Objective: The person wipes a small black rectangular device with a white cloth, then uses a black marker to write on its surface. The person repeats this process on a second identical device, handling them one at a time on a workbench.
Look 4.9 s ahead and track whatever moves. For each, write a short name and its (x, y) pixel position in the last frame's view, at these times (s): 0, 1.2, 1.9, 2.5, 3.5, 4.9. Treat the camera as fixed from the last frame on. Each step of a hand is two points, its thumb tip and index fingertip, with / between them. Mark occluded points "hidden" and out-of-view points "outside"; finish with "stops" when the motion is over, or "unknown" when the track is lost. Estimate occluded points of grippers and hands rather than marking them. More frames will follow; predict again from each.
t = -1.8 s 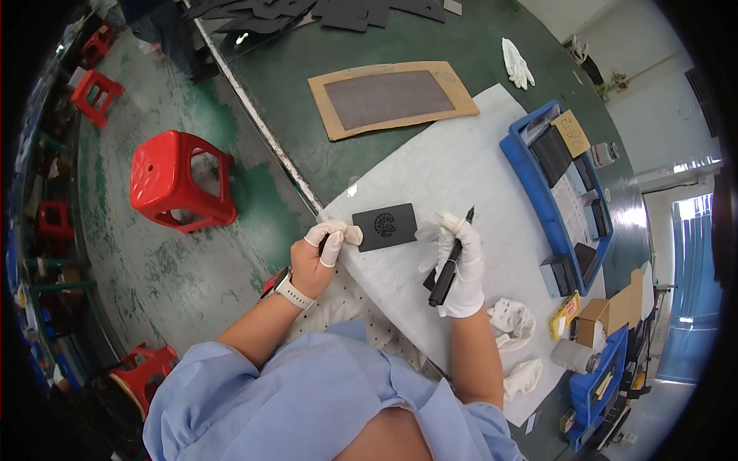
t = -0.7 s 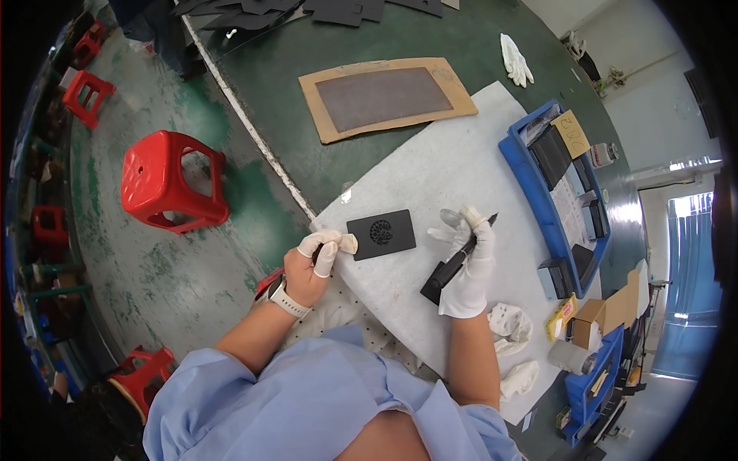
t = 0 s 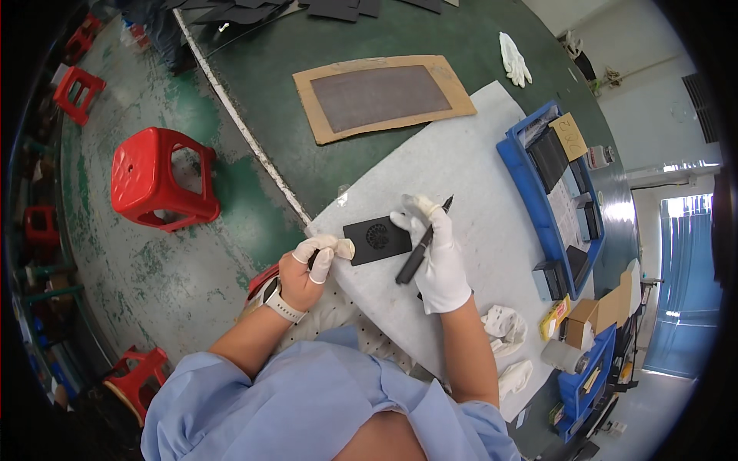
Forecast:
black logo card with light blue back: (377, 240) (377, 239) (376, 240) (377, 238) (378, 237) (451, 254)
black marker pen: (423, 243) (451, 224) (452, 224) (453, 181) (451, 182) (455, 210)
small black marker cap: (312, 258) (312, 260) (313, 260) (314, 257) (314, 255) (369, 238)
left hand: (327, 251)/(335, 243) (328, 253)/(333, 245) (328, 253)/(332, 244) (327, 249)/(336, 241) (328, 246)/(336, 239) (386, 242)/(385, 219)
right hand: (417, 231)/(421, 196) (419, 211)/(427, 210) (421, 211)/(430, 209) (448, 222)/(442, 174) (426, 202)/(437, 187) (498, 227)/(504, 216)

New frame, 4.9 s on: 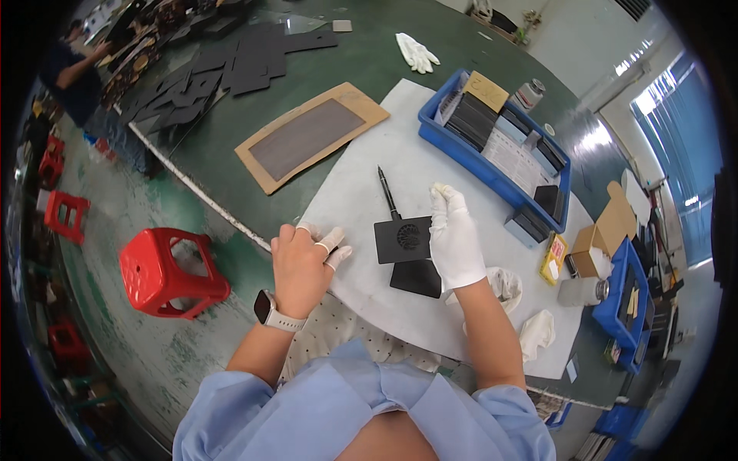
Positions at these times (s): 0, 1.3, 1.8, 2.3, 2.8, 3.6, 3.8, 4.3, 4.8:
black logo card with light blue back: (404, 240) (402, 245) (434, 227) (417, 251) (416, 278) (430, 264) (428, 264) (399, 264) (412, 276)
small black marker cap: (331, 252) (359, 272) (355, 254) hidden hidden (368, 268) stops
left hand: (346, 251)/(338, 233) (383, 279)/(363, 235) (375, 271)/(352, 215) (399, 297)/(401, 236) (397, 309)/(412, 254) (384, 308)/(369, 236) (386, 310)/(377, 244) (415, 312)/(374, 236) (417, 312)/(396, 240)
right hand: (434, 198)/(438, 188) (461, 231)/(472, 200) (425, 248)/(426, 225) (387, 274)/(384, 257) (458, 240)/(456, 221) (460, 240)/(451, 222) (458, 240)/(449, 222) (421, 264)/(419, 235) (428, 257)/(440, 217)

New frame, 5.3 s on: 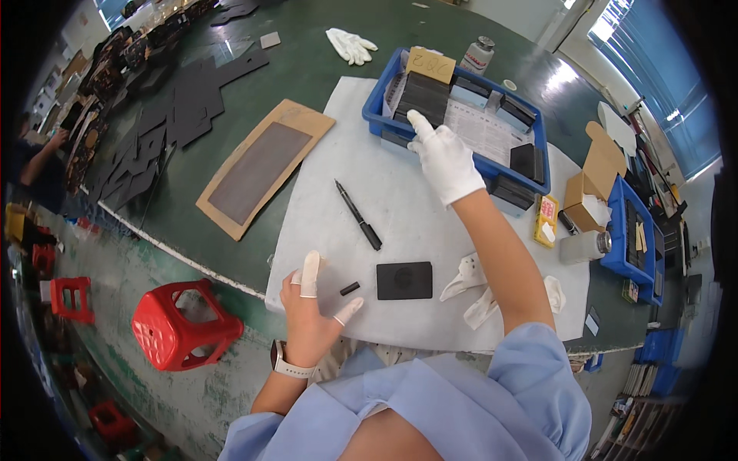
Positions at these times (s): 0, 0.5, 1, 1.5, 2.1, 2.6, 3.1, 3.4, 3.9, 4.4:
black logo card with light blue back: (398, 137) (396, 140) (396, 161) (397, 148) stops
black logo card: (404, 280) (406, 278) (409, 280) (405, 282) (403, 276) (420, 301) (423, 312) (411, 306) (407, 296) (408, 296)
left hand: (358, 304)/(316, 253) (386, 311)/(385, 256) (390, 311)/(391, 257) (392, 311)/(391, 255) (392, 308)/(366, 245) (405, 330)/(379, 262) (401, 339)/(381, 269) (397, 333)/(372, 264) (399, 328)/(361, 260) (396, 328)/(356, 265)
right hand: (418, 147)/(415, 116) (417, 142)/(419, 106) (414, 179)/(409, 143) (415, 148)/(408, 120) (476, 218)/(487, 196) (434, 265)/(441, 231) (442, 260)/(441, 236) (445, 263)/(448, 237) (451, 262)/(460, 234) (474, 253)/(475, 232)

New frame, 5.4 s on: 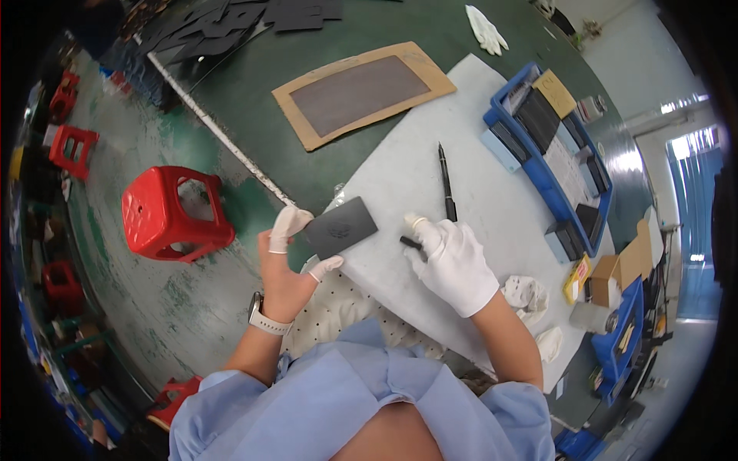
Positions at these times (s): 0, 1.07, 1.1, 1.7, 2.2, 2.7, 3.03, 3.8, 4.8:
small black marker cap: (411, 243) (433, 184) stops
black logo card: (340, 228) (361, 228) stops
left hand: (337, 263)/(290, 207) (341, 262)/(317, 201) (340, 262)/(317, 200) (346, 280)/(312, 195) (347, 282)/(310, 192) (348, 275)/(300, 192) (344, 249)/(289, 184) (344, 249)/(295, 184) (344, 251)/(289, 186)
right hand: (418, 253)/(418, 222) (383, 254)/(376, 239) (385, 255)/(379, 239) (366, 251)/(361, 235) (356, 255)/(350, 241) (359, 249)/(354, 231) (358, 233)/(355, 213) (406, 241)/(409, 224) (366, 249)/(365, 230)

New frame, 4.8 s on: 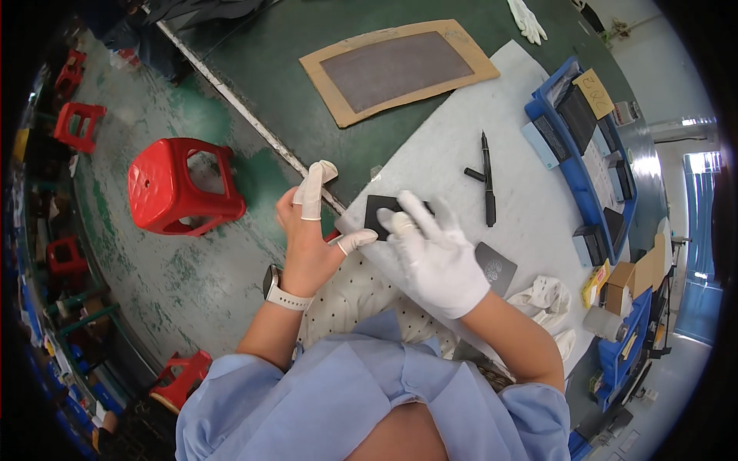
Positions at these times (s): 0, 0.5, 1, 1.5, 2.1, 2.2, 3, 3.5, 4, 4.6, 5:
black logo card: (398, 219) (399, 219) (398, 219) (397, 220) (399, 217) (398, 219) (412, 230) (455, 279) (456, 286) (455, 278) (454, 270)
left hand: (374, 239)/(318, 165) (375, 238)/(317, 166) (372, 238)/(318, 167) (371, 238)/(316, 166) (344, 244)/(331, 186) (356, 250)/(345, 184) (388, 267)/(367, 178) (423, 308)/(425, 225) (422, 315)/(427, 236) (422, 310)/(425, 230) (422, 305)/(420, 225)
right hand: (400, 238)/(400, 218) (405, 234)/(406, 213) (418, 222)/(410, 203) (403, 223)/(397, 206) (384, 260)/(377, 246) (387, 272)/(385, 257) (515, 255)/(534, 231) (489, 247)/(504, 217) (527, 240)/(528, 224) (501, 268)/(509, 244) (490, 274)/(503, 243)

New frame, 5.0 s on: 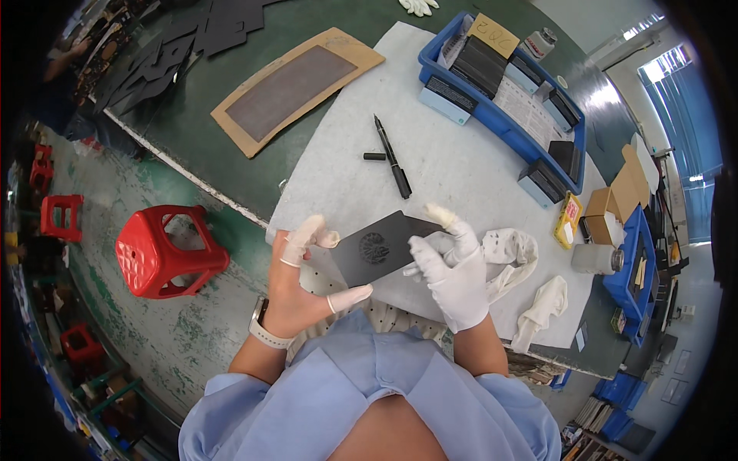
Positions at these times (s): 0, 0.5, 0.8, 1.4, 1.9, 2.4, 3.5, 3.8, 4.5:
black marker pen: (392, 157) (392, 157) (391, 153) (429, 169) (421, 193) (420, 195) (423, 192) (424, 194) (436, 191)
black logo card: (374, 249) (344, 231) stops
left hand: (360, 292)/(319, 216) (339, 266)/(296, 209) stops
right hand: (413, 242)/(421, 209) (421, 159)/(410, 144) (407, 146)/(395, 144) (410, 181)/(412, 181) (393, 213)/(396, 199) (391, 214)/(395, 197) (392, 212)/(396, 196) (391, 214)/(396, 197) (418, 187)/(415, 175)

